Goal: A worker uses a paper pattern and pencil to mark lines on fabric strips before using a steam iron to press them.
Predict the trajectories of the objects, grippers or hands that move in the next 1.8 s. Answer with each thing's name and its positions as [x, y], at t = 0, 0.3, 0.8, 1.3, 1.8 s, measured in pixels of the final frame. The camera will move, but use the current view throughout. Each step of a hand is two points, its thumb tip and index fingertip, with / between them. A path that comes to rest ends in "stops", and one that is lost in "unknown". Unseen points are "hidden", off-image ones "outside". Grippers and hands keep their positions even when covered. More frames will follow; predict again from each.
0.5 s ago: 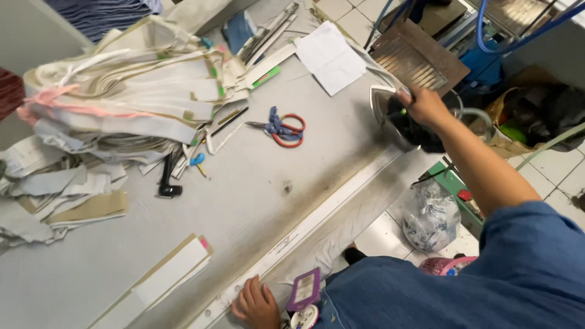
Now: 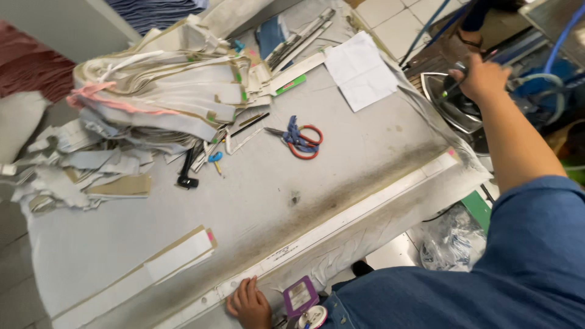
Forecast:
dark pencil with red tip: hidden [359, 193] [361, 254] [316, 239] [384, 227]
left hand: [255, 295]/[257, 283] [237, 243]/[229, 235] [229, 164]/[220, 161] [224, 175]/[212, 169] [214, 168]/[204, 163]
right hand: [447, 74]/[466, 63] [363, 234]/[350, 179] [362, 263]/[358, 257] [318, 247]/[317, 242] [391, 237]/[385, 230]

